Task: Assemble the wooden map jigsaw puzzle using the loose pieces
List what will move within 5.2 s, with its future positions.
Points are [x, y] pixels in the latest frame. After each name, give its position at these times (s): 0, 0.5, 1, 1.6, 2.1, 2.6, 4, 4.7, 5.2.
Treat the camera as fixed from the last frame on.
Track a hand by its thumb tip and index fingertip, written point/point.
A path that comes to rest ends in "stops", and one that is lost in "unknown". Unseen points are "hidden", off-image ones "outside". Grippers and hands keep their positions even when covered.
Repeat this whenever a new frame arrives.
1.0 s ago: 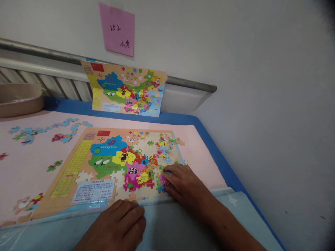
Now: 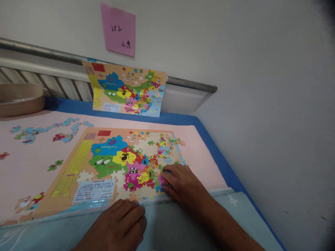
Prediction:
left hand: [142, 222]/[148, 221] [143, 223]/[148, 221] [143, 222]/[148, 221] [142, 223]/[147, 222] [144, 224]/[148, 222] [144, 223]/[147, 222] [147, 185]/[147, 194] [154, 184]/[153, 190] [153, 182]/[153, 187]
right hand: [164, 186]/[160, 177] [163, 186]/[160, 177] [166, 184]/[163, 175] [168, 189]/[163, 173] [168, 188]/[163, 170] [168, 189]/[164, 169] [172, 188]/[169, 171] [177, 184]/[170, 170] [176, 184]/[170, 171]

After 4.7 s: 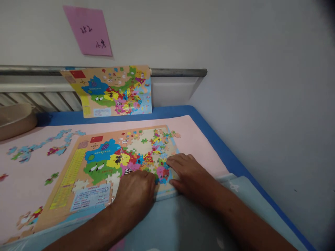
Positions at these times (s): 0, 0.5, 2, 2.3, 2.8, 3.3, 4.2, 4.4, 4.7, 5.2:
left hand: [149, 182]/[149, 188] [149, 180]/[150, 185] [144, 181]/[147, 183] [143, 181]/[146, 184] [143, 180]/[146, 184] [155, 223]/[156, 225] [152, 216]/[152, 221] [151, 216]/[153, 221] [149, 216]/[152, 223] [150, 214]/[151, 225]
right hand: [173, 178]/[165, 166] [172, 178]/[165, 166] [168, 177]/[161, 163] [168, 177]/[161, 163] [168, 177]/[161, 162] [159, 182]/[152, 163] [160, 183]/[152, 166] stops

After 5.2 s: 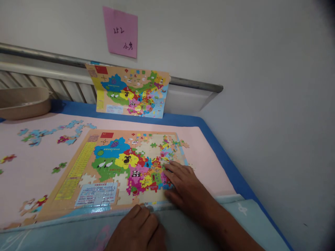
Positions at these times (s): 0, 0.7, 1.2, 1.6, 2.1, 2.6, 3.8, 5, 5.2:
left hand: [158, 224]/[157, 235] [160, 224]/[158, 234] [159, 223]/[157, 234] [159, 224]/[158, 233] [159, 224]/[158, 234] [160, 226]/[158, 235] [160, 227]/[158, 236] [162, 219]/[160, 194] [162, 218]/[160, 195]
right hand: [168, 191]/[162, 172] [168, 191]/[161, 172] [167, 191]/[161, 172] [166, 193]/[160, 174] [165, 197]/[158, 174] [163, 198]/[159, 175] [158, 201]/[157, 176] [165, 195]/[159, 182] [164, 196]/[158, 182]

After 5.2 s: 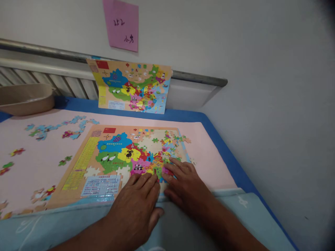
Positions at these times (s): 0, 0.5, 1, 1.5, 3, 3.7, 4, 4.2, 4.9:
left hand: [163, 208]/[162, 187] [164, 208]/[162, 187] [164, 208]/[162, 187] [163, 207]/[161, 186] [165, 209]/[164, 192] [166, 194]/[164, 186] stops
right hand: [165, 188]/[160, 176] [165, 189]/[159, 175] [166, 187]/[160, 179] [166, 184]/[161, 180] [171, 182]/[160, 178] [174, 174]/[165, 168] [174, 175]/[165, 169] [173, 173]/[165, 169] [178, 168]/[172, 165]

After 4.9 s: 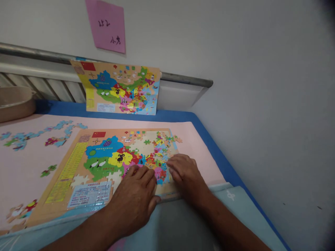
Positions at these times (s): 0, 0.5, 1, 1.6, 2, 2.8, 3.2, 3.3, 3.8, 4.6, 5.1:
light blue puzzle piece: [163, 155] [163, 155] [164, 152] [163, 153] [167, 153] [172, 153] [170, 156] [170, 155] [170, 155] [171, 155] hidden
right hand: [170, 168]/[164, 165] [168, 171]/[162, 169] [166, 152]/[164, 155] [163, 153]/[162, 154] [167, 153]/[167, 152] [174, 151]/[173, 151] [169, 156]/[170, 155] [169, 157]/[170, 153] [170, 157]/[170, 152] [172, 156]/[173, 151] [175, 151]/[176, 151]

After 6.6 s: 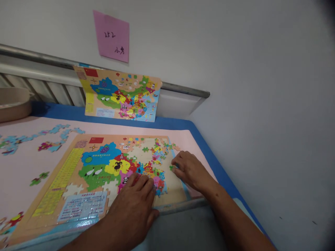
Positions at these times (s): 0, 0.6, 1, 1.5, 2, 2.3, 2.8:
right hand: [174, 168]/[172, 166] [174, 167]/[173, 166] [176, 164]/[174, 165] [176, 155]/[170, 154] [163, 166]/[154, 161] [165, 168]/[154, 163] [161, 163]/[155, 159]

